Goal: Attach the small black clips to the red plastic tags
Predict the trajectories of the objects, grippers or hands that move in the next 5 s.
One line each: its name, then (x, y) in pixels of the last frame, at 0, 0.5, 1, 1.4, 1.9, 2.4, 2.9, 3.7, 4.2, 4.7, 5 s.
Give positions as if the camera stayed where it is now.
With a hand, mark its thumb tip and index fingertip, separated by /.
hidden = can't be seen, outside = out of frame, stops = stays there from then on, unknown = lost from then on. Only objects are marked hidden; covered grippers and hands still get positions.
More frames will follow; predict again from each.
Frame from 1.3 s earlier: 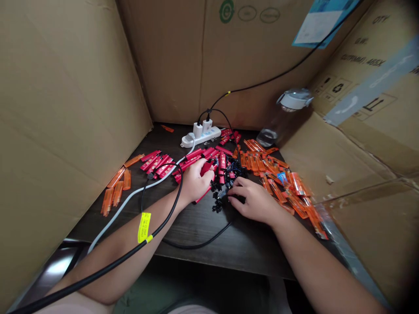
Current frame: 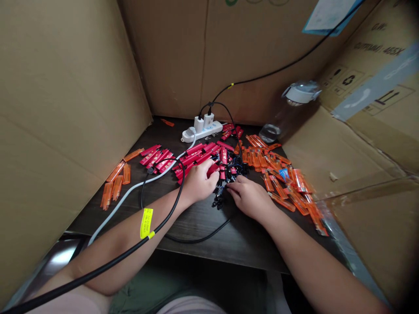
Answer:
red plastic tag: (212, 170) (213, 165) (222, 175) (226, 178) (227, 180) (226, 182) (227, 182) (226, 182) (226, 183) (221, 169) (218, 168)
small black clip: hidden (240, 172) (249, 168) (245, 174) (237, 177) (236, 180) (237, 180) (236, 180) (235, 181) hidden hidden
left hand: (218, 171)/(213, 175) (222, 165)/(225, 175) (234, 180)/(229, 176) (235, 184)/(231, 181) (235, 185)/(231, 181) (239, 187)/(234, 184) (241, 188)/(237, 185) (236, 187)/(234, 185) (236, 187)/(234, 186) (232, 176)/(223, 174) (230, 171)/(221, 170)
right hand: (230, 189)/(226, 189) (240, 175)/(240, 174) (248, 172)/(247, 170) (248, 176)/(250, 173) (243, 181)/(242, 176) (238, 185)/(238, 185) (240, 185)/(240, 187) (240, 184)/(239, 189) (239, 184)/(239, 188) (238, 180)/(238, 184) (233, 201)/(232, 201)

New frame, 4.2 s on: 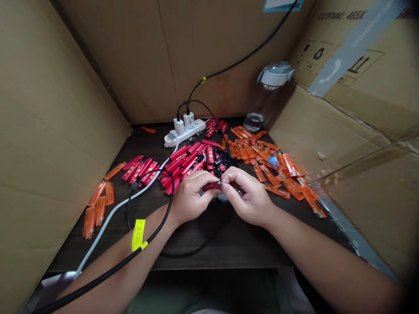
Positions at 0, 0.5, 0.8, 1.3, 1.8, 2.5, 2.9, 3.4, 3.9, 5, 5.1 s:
red plastic tag: (212, 186) (205, 172) (201, 171) (202, 171) (208, 178) (210, 177) (202, 175) (199, 169) (201, 170) (206, 178) (206, 179)
small black clip: hidden hidden hidden hidden (222, 185) (219, 181) (235, 168) (230, 174) (222, 189) (219, 183) (221, 183)
left hand: (223, 189)/(221, 188) (216, 178)/(208, 177) (213, 173)/(205, 173) (212, 174)/(206, 174) (220, 182)/(213, 182) (222, 184)/(218, 181) (215, 173)/(208, 173) (207, 168)/(204, 170) (212, 173)/(207, 173) (217, 181)/(216, 178) (219, 182)/(218, 180)
right hand: (224, 185)/(225, 190) (224, 180)/(225, 184) (225, 202)/(224, 202) (228, 205)/(232, 206) (223, 188)/(227, 191) (221, 188)/(218, 186) (236, 169)/(235, 166) (230, 175)/(230, 177) (223, 187)/(229, 188) (222, 186)/(219, 183) (221, 188)/(217, 185)

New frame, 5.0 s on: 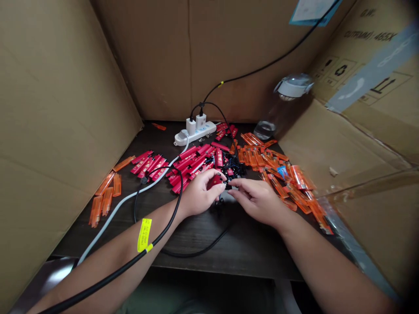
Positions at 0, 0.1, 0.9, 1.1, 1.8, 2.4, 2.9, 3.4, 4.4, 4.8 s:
red plastic tag: (216, 181) (216, 181) (216, 186) (220, 188) (221, 191) (220, 192) (213, 192) (210, 193) (210, 196) (213, 190)
small black clip: (228, 187) (231, 187) (231, 183) (230, 186) (229, 187) (227, 189) (215, 179) hidden hidden hidden
left hand: (228, 184)/(227, 181) (230, 186)/(228, 184) (226, 188)/(230, 186) (226, 190)/(231, 189) (230, 193)/(231, 196) (229, 194)/(233, 195) (223, 191)/(221, 193) (220, 174)/(220, 189) (226, 179)/(225, 190) (231, 182)/(229, 190)
right hand: (231, 190)/(229, 187) (230, 192)/(227, 188) (235, 187)/(232, 182) (233, 190)/(230, 185) (232, 191)/(228, 186) (230, 191)/(226, 187) (242, 182)/(238, 174) (242, 177)/(241, 170) (248, 176)/(241, 168) (246, 178)/(240, 172)

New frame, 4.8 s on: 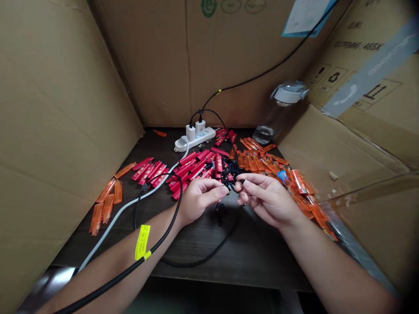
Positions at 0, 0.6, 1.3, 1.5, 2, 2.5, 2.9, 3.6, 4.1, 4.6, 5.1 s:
red plastic tag: (213, 196) (222, 202) (225, 210) (225, 212) (226, 217) (224, 212) (197, 184) (182, 175) hidden hidden hidden
small black clip: hidden (234, 202) (237, 211) (238, 214) (238, 220) (236, 213) (203, 170) hidden hidden hidden hidden
left hand: (230, 188)/(229, 196) (239, 211)/(238, 205) (245, 222)/(239, 221) (246, 225)/(242, 223) (248, 232)/(240, 229) (243, 224)/(237, 221) (202, 166)/(207, 180) (184, 162)/(182, 183) (168, 152)/(167, 164) (148, 162)/(144, 157) (188, 170)/(185, 166)
right hand: (244, 184)/(239, 178) (238, 207)/(230, 201) (240, 213)/(237, 206) (240, 216)/(239, 211) (240, 222)/(238, 219) (237, 214)/(238, 209) (239, 185)/(240, 195) (239, 179)/(240, 189) (250, 173)/(245, 177) (250, 172)/(249, 179) (246, 173)/(245, 181)

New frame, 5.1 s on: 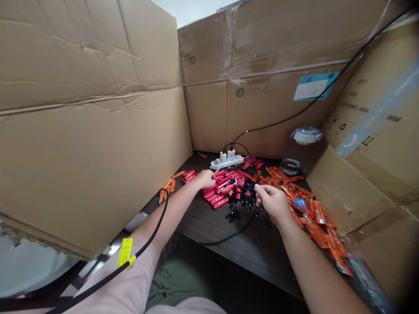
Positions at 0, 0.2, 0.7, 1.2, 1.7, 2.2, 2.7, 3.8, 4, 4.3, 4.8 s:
red plastic tag: hidden hidden (207, 176) (212, 180) (219, 188) (220, 188) (224, 190) (222, 190) (224, 189) (227, 189) (229, 191)
small black clip: hidden hidden hidden hidden hidden hidden hidden (230, 190) (233, 189) (239, 185) (233, 187)
left hand: (218, 180)/(216, 178) (218, 181)/(217, 179) (212, 181)/(212, 178) (218, 180)/(216, 183) (225, 187)/(224, 191) (225, 189)/(225, 192) (229, 192)/(229, 193) (231, 191)/(230, 198) (230, 188)/(231, 195) (230, 190)/(234, 187) (232, 193)/(236, 189)
right hand: (253, 184)/(255, 192) (252, 184)/(255, 192) (246, 193)/(248, 195) (230, 209)/(228, 206) (248, 190)/(246, 188) (252, 189)/(252, 191) (252, 189)/(251, 192) (230, 192)/(230, 189) (234, 190)/(236, 189) (237, 186)/(242, 184) (235, 187)/(237, 186)

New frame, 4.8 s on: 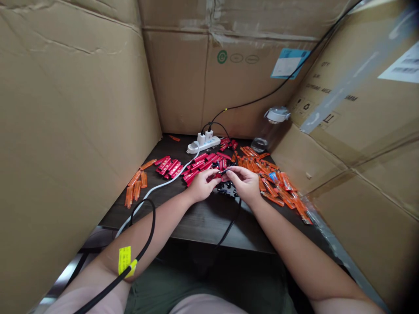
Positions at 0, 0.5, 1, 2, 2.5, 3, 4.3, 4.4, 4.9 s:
red plastic tag: (217, 176) (217, 177) (218, 178) (217, 182) (216, 183) (217, 184) stops
small black clip: (224, 172) (221, 175) (223, 176) (225, 183) stops
left hand: (221, 179)/(223, 173) (222, 179)/(224, 174) (224, 180)/(227, 175) (225, 188)/(234, 182) (226, 189)/(233, 184) (226, 188)/(232, 183) (225, 189)/(235, 185) stops
right hand: (227, 172)/(227, 170) (224, 176)/(223, 176) (225, 178)/(224, 178) (225, 188)/(227, 188) (228, 187)/(229, 189) (230, 183)/(230, 188) (226, 189)/(227, 191) stops

